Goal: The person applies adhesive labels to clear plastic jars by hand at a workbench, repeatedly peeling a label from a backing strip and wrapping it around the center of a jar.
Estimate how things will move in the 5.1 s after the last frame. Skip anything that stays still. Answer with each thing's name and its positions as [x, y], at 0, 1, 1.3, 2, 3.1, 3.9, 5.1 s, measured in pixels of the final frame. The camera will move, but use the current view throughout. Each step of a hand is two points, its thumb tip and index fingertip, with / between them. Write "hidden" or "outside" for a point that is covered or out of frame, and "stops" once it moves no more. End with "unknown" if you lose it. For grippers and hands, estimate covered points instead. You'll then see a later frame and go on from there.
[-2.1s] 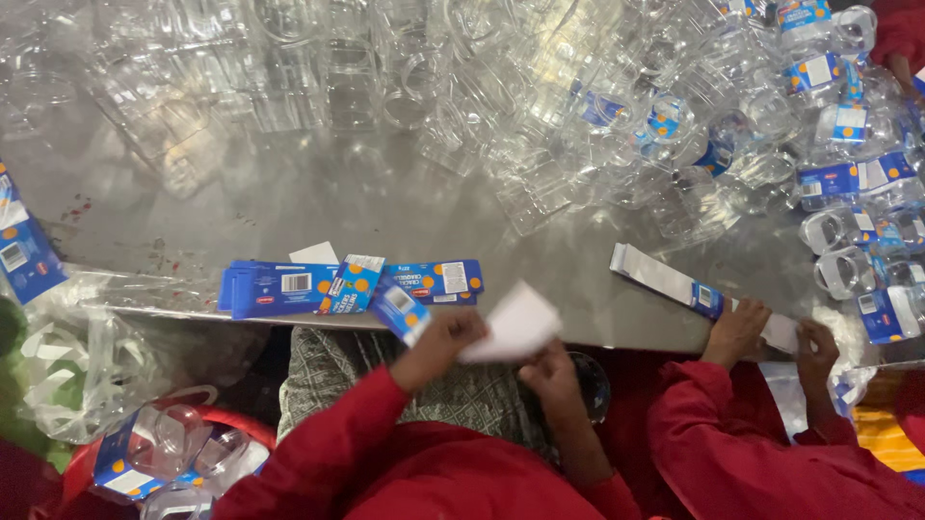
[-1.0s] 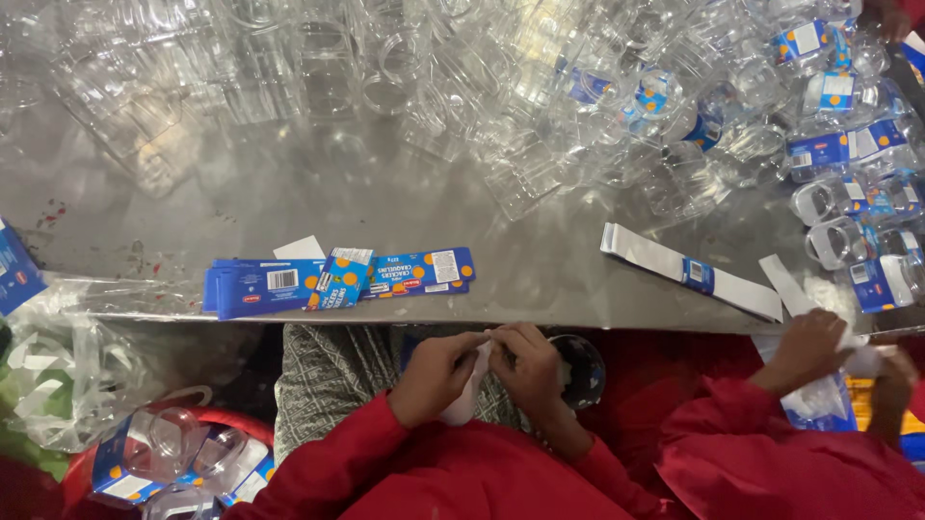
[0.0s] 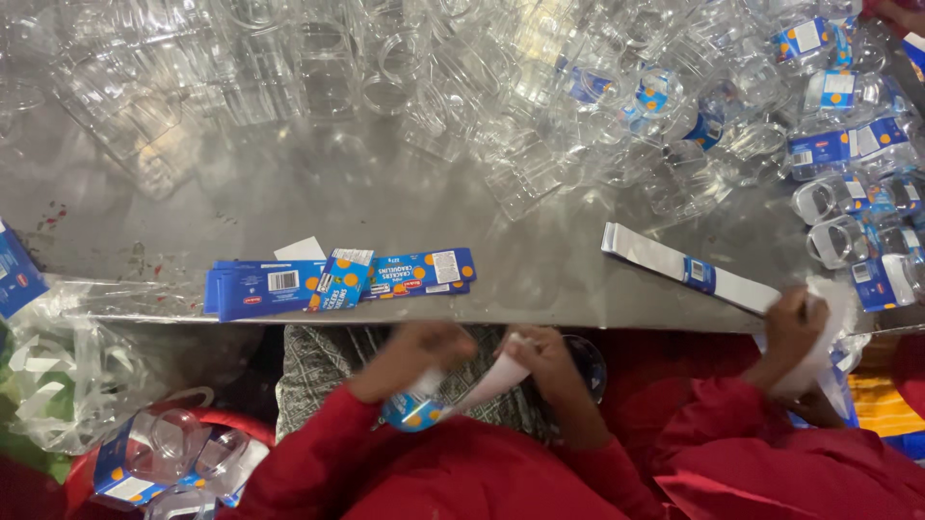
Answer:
blue label with orange dots: [462, 397] [465, 368] [604, 407] [570, 407] [481, 406] [475, 369] [468, 368]
clear plastic jar: [523, 181] [523, 181] [523, 181] [513, 222] [443, 377] [443, 373] [449, 363]
left hand: [456, 348]/[463, 342] [475, 350]/[486, 325] [574, 384]/[608, 374] [562, 271]/[548, 269] [425, 394]/[436, 381] [429, 331]/[432, 325] [443, 353]/[431, 340]
right hand: [511, 348]/[505, 357] [555, 371]/[554, 359] [557, 372]/[553, 366] [589, 363]/[584, 354] [486, 388]/[494, 385] [479, 404]/[471, 317] [481, 329]/[499, 328]

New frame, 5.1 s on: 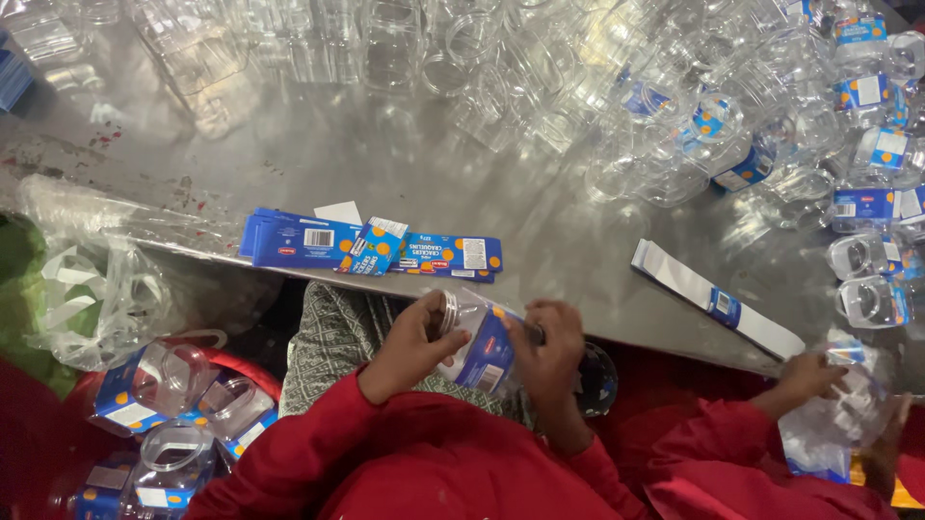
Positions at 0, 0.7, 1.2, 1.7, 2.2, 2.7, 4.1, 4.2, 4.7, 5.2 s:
blue label with orange dots: [490, 354] [110, 382] hidden hidden hidden hidden hidden hidden hidden hidden
clear plastic jar: [481, 344] [142, 390] hidden hidden hidden hidden hidden hidden hidden hidden
blue label with orange dots: hidden hidden [382, 248] [382, 248] [379, 249] [446, 258] [456, 308] [436, 309] [481, 370] [477, 365]
left hand: [468, 335]/[458, 320] [243, 385]/[209, 384] [435, 282]/[432, 254] [454, 260]/[448, 255] [460, 258]/[451, 257] [489, 242]/[493, 248] [413, 249]/[412, 239] [361, 234]/[370, 225] [504, 353]/[495, 342] [494, 333]/[496, 319]
right hand: [510, 318]/[528, 321] [502, 350]/[503, 328] [496, 363]/[495, 339] [491, 372]/[490, 347] [493, 376]/[493, 353] [527, 359]/[538, 324] [497, 390]/[490, 373] [550, 351]/[541, 352] [538, 329]/[542, 321] [529, 330]/[528, 321]

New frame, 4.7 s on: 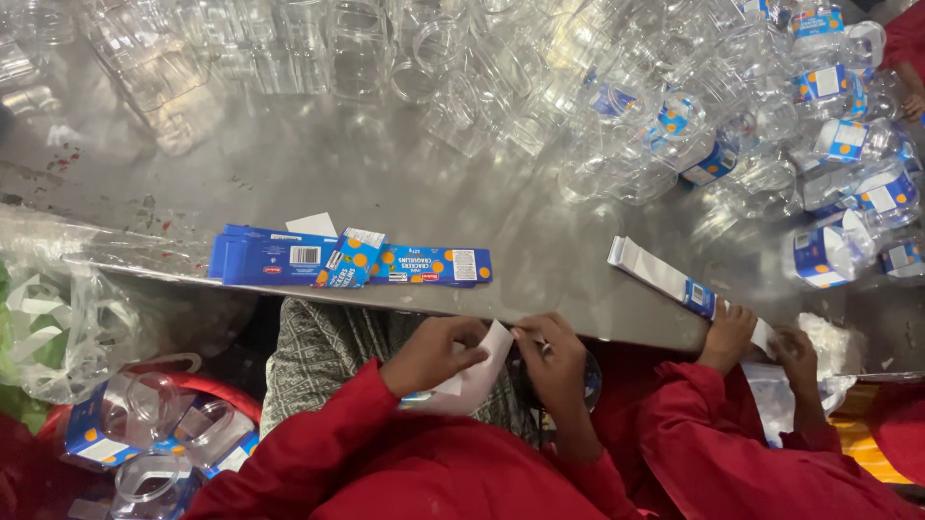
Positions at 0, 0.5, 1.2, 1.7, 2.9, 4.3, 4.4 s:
blue label with orange dots: [465, 378] [461, 374] [466, 357] [554, 414] [540, 390] [458, 301] [445, 310]
clear plastic jar: hidden hidden hidden [538, 264] [437, 371] [446, 271] [435, 264]
left hand: [488, 359]/[478, 349] [478, 340]/[478, 326] [471, 341]/[477, 321] [542, 259]/[547, 232] [443, 331]/[433, 313] [404, 301]/[404, 280] [406, 302]/[400, 278]
right hand: [520, 334]/[524, 325] [511, 335]/[510, 326] [566, 365]/[564, 359] [555, 384]/[547, 388] [547, 362]/[541, 363] [488, 347]/[473, 329] [479, 347]/[468, 334]

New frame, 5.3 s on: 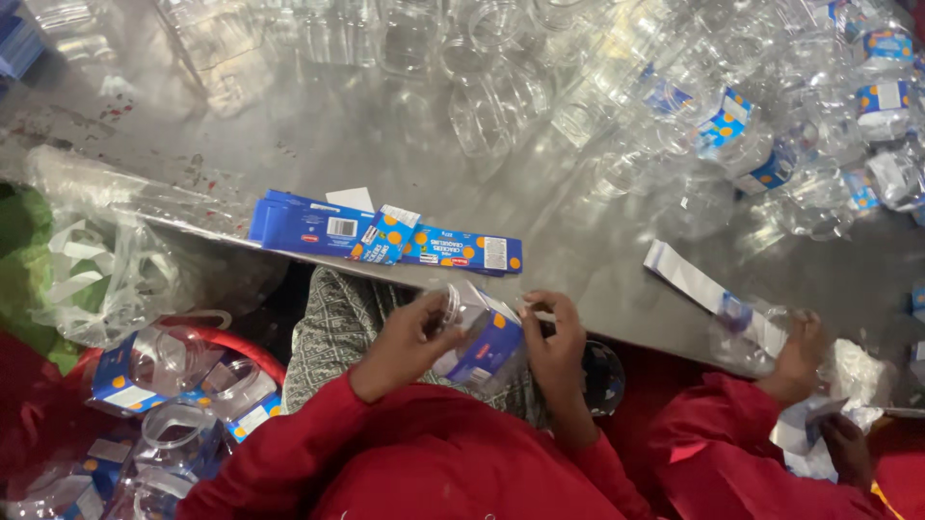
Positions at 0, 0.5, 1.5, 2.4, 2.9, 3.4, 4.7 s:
blue label with orange dots: [488, 347] [119, 346] [180, 417] stops
clear plastic jar: [478, 341] [150, 366] [191, 404] stops
blue label with orange dots: hidden [397, 231] [387, 234] [499, 338] [480, 366] [495, 323] [490, 330]
left hand: [461, 332]/[461, 304] [209, 365]/[170, 368] [462, 244]/[462, 236] [517, 362]/[509, 356] [508, 341]/[516, 327] [497, 293]/[493, 294] [493, 321]/[501, 304]
right hand: [526, 309]/[535, 295] [503, 339]/[502, 327] [497, 362]/[496, 347] [550, 345]/[542, 331] [522, 337]/[525, 322] [484, 368]/[481, 350] [579, 331]/[572, 327]

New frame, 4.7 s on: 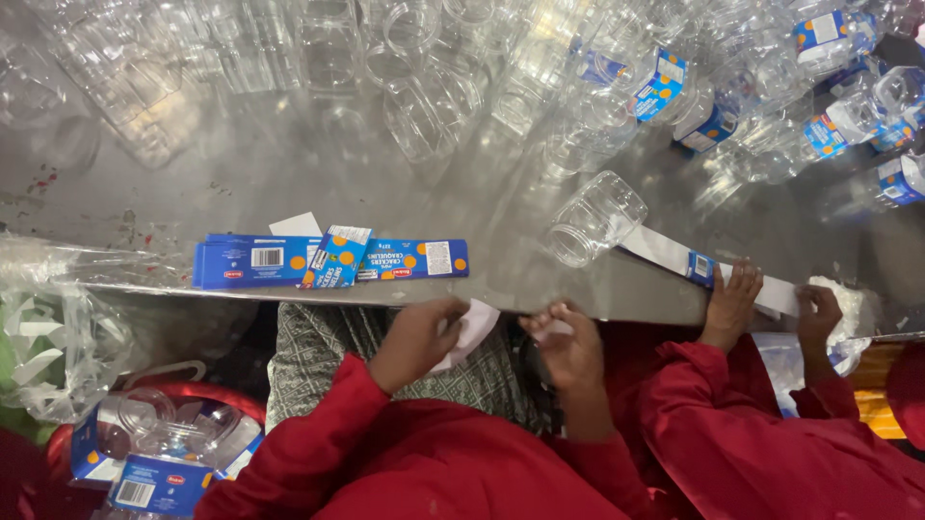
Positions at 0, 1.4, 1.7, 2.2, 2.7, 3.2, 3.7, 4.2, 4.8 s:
blue label with orange dots: [462, 335] [645, 347] [638, 349] [567, 344] [472, 360] [460, 360] [472, 352] [445, 305] [480, 335]
clear plastic jar: [429, 114] [472, 77] [488, 104] [468, 336] [439, 351] [445, 350] [446, 358] [425, 249] [463, 324]
left hand: [462, 326]/[467, 308] [485, 116]/[480, 114] [485, 129]/[478, 128] [479, 326]/[473, 291] [432, 374]/[421, 368] [442, 373]/[430, 352] [428, 326]/[433, 302] [415, 297]/[401, 280] [445, 349]/[428, 307]
right hand: [553, 320]/[545, 317] [587, 364]/[581, 354] [593, 351]/[587, 343] [567, 350]/[573, 363] [503, 357]/[516, 357] [488, 344]/[492, 348] [471, 371]/[472, 319] [491, 343]/[484, 325] [495, 319]/[499, 310]

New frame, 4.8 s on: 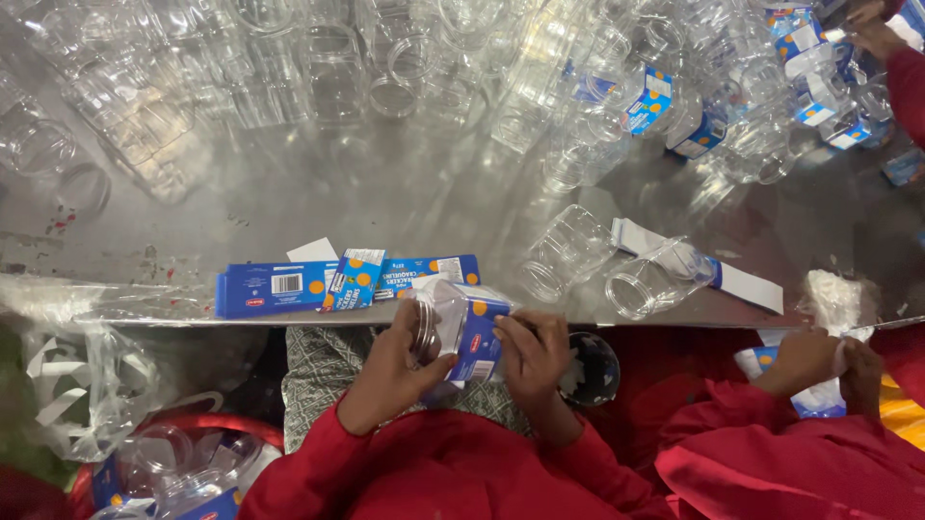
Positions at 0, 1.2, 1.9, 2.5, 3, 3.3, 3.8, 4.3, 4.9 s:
blue label with orange dots: [477, 341] [456, 122] stops
clear plastic jar: [462, 332] [455, 125] stops
blue label with orange dots: hidden [411, 366] [436, 304] [473, 375] [459, 373] [454, 336] [447, 391] [454, 396] [475, 376]
left hand: [453, 360]/[433, 320] [421, 284]/[413, 258] [422, 275]/[433, 284] [475, 377]/[460, 373] [455, 356]/[463, 334] [441, 317]/[431, 328] [445, 352]/[449, 346] [476, 358]/[486, 335] [485, 357]/[489, 330]
right hand: [499, 328]/[502, 318] [416, 385]/[410, 369] [454, 417]/[439, 392] [477, 347]/[470, 326] [516, 313]/[510, 324] [477, 353]/[464, 334] [493, 349]/[488, 354] [496, 350]/[495, 340] [558, 363]/[564, 350]

